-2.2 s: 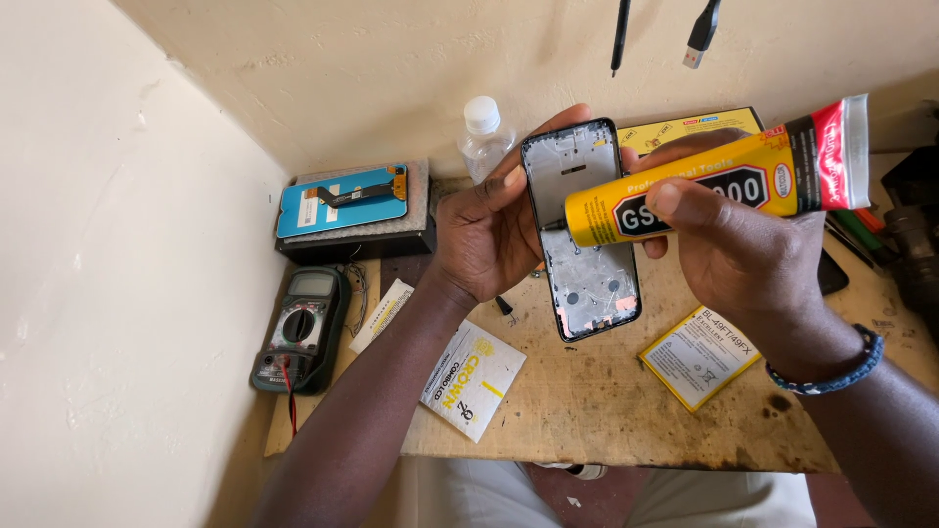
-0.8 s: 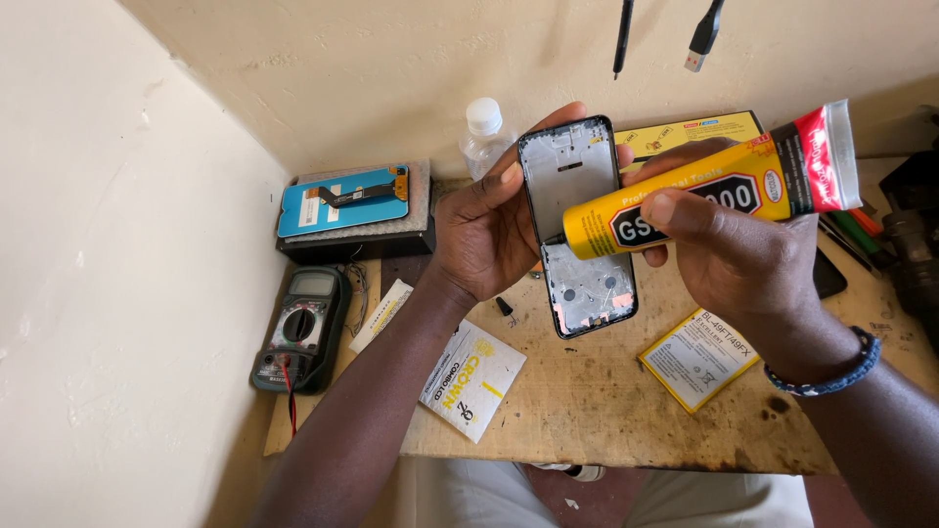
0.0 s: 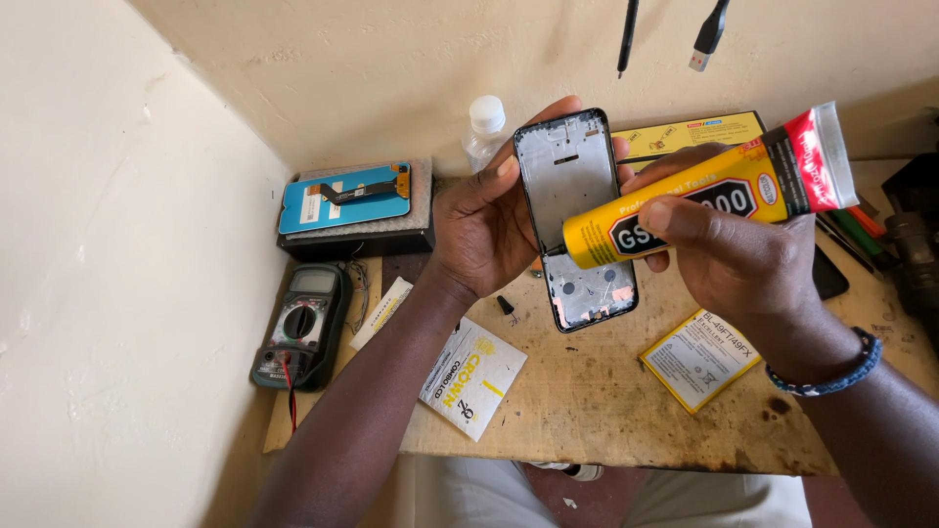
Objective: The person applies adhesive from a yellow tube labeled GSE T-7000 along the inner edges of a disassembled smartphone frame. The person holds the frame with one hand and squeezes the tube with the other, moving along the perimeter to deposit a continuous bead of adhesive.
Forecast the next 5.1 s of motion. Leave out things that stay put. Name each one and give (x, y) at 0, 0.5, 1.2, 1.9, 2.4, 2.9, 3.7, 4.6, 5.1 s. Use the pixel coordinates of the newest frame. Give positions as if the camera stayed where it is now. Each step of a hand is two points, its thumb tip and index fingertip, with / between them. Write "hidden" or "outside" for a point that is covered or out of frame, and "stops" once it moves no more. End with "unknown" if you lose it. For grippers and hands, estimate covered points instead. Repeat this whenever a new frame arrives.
disassembled smartphone frame: (575, 220) (572, 218) (567, 212) (563, 207) (533, 197) (527, 198) stops
yellow adhesive tube: (700, 198) (697, 197) (691, 200) (688, 202) (680, 185) (636, 210) (632, 219) stops
left hand: (513, 166)/(576, 106) (509, 164)/(574, 103) (504, 159)/(563, 95) (496, 154)/(554, 90) (478, 135)/(540, 83) (472, 135)/(524, 81) stops
right hand: (655, 212)/(635, 183) (654, 212)/(632, 184) (645, 215)/(625, 185) (644, 217)/(624, 187) (647, 185)/(624, 176) (599, 215)/(597, 163) (589, 225)/(574, 205) (584, 239)/(572, 217) (586, 237)/(577, 213)

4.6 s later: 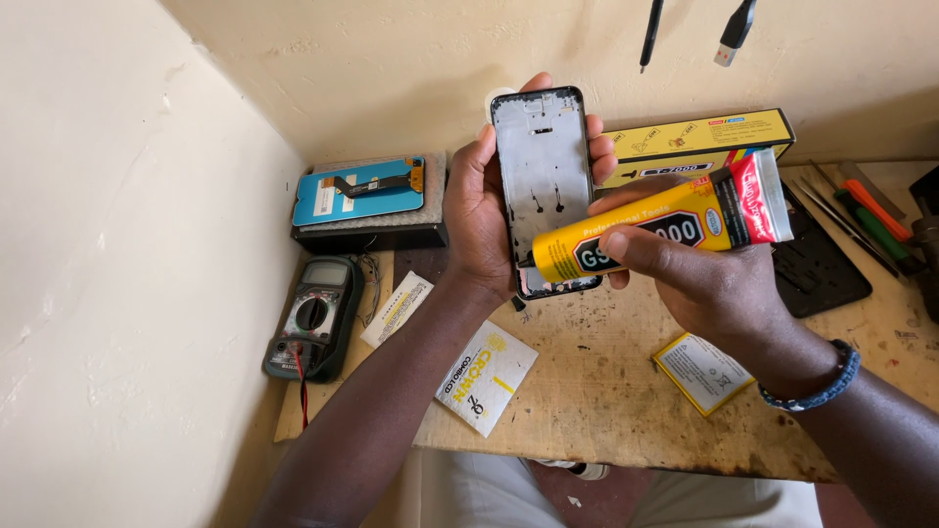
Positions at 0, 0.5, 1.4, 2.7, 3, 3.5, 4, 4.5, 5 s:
yellow adhesive tube: (656, 226) (658, 226) (656, 234) (658, 241) (661, 241) (666, 240) (676, 235) stops
right hand: (607, 239)/(594, 216) (609, 236)/(599, 212) (609, 249)/(593, 220) (609, 260)/(590, 235) (609, 261)/(593, 238) (613, 258)/(597, 235) (623, 254)/(606, 231) stops

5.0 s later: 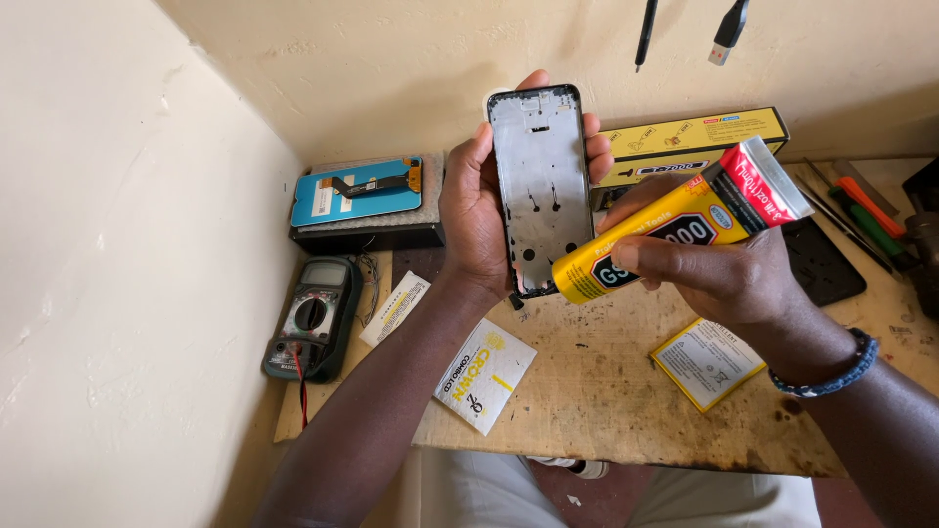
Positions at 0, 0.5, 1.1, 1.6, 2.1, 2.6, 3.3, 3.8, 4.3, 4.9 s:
disassembled smartphone frame: (541, 192) (541, 191) (543, 192) (543, 192) (541, 192) (517, 172) (502, 167) stops
yellow adhesive tube: (673, 232) (684, 225) (685, 226) (700, 194) (710, 173) (704, 179) (680, 187) (682, 191) (682, 196) (693, 189)
left hand: (490, 129)/(544, 79) (490, 128)/(544, 77) (492, 129)/(545, 79) (489, 130)/(545, 78) (488, 126)/(543, 77) (450, 116)/(502, 55) (433, 117)/(483, 50) stops
right hand: (623, 251)/(607, 225) (633, 247)/(617, 224) (630, 249)/(615, 227) (674, 203)/(644, 193) (694, 158)/(681, 178) (681, 162)/(680, 178) (654, 180)/(647, 191) (644, 189)/(641, 187) (639, 196)/(644, 193) (657, 187)/(657, 177)

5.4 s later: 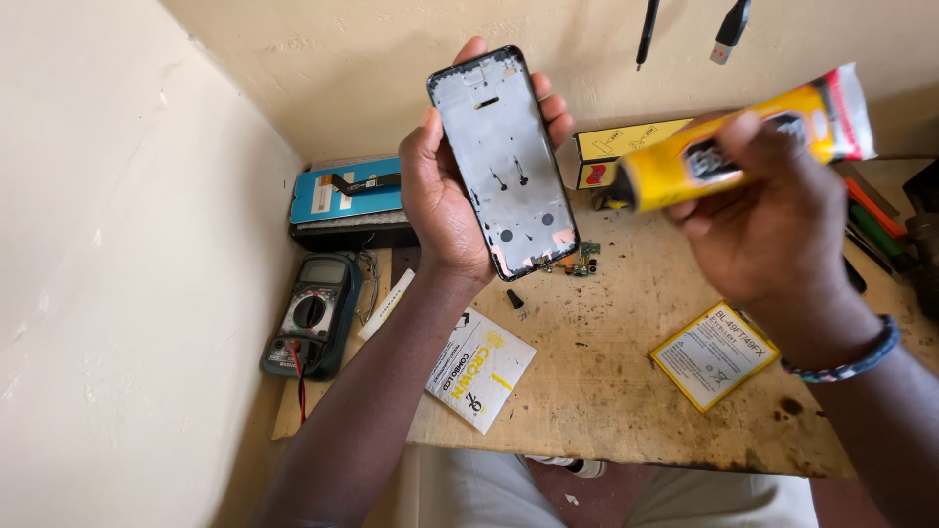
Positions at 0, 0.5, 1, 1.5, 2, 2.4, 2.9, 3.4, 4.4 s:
disassembled smartphone frame: (503, 163) (602, 270) (637, 318) (630, 324) stops
yellow adhesive tube: (737, 148) (809, 98) (790, 102) (784, 106) (778, 108) (770, 109) (739, 128) stops
small black tube cap: (515, 299) (515, 299) (515, 299) (515, 299) (520, 302) (547, 254) (597, 162) (597, 164) (609, 169)
left hand: (434, 112)/(481, 45) (601, 186)/(666, 216) (640, 216)/(635, 266) (550, 222)/(573, 220) (494, 312)/(523, 302) (591, 222)/(590, 207) (605, 185)/(605, 146) (602, 182)/(602, 146) (607, 188)/(602, 166)
right hand: (724, 128)/(729, 151) (883, 27)/(794, 100) (861, 35)/(787, 97) (841, 44)/(774, 99) (826, 46)/(769, 102) (782, 70)/(753, 106) (747, 83)/(737, 119) (743, 88)/(738, 122) (703, 117)/(704, 132)

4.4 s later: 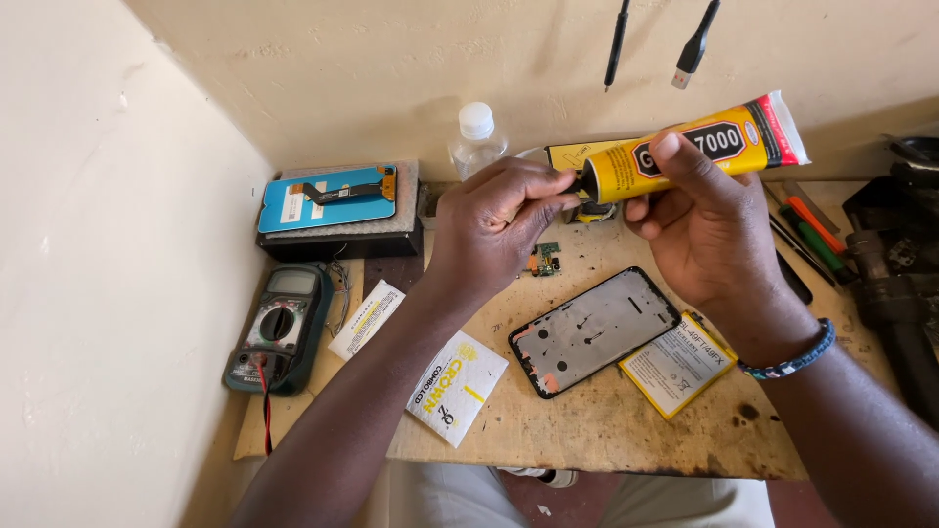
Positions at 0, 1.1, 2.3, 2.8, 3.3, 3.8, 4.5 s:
yellow adhesive tube: (690, 151) (685, 145) (568, 93) (498, 107) (531, 126) (517, 128) (542, 146)
small black tube cap: (574, 183) (574, 167) (443, 153) (361, 139) (421, 153) hidden hidden
yellow cardboard adhesive box: (575, 157) (575, 157) (626, 168) (693, 135) (696, 124) (702, 133) (684, 144)
left hand: (572, 201)/(568, 180) (555, 168)/(572, 180) (519, 167)/(495, 93) (459, 160)/(395, 98) (484, 148)/(459, 134) (476, 159)/(468, 120) (490, 165)/(496, 126)
right hand: (659, 137)/(661, 151) (664, 132)/(663, 144) (625, 206)/(640, 110) (671, 162)/(670, 93) (663, 160)/(696, 83) (668, 160)/(685, 89) (662, 168)/(669, 95)

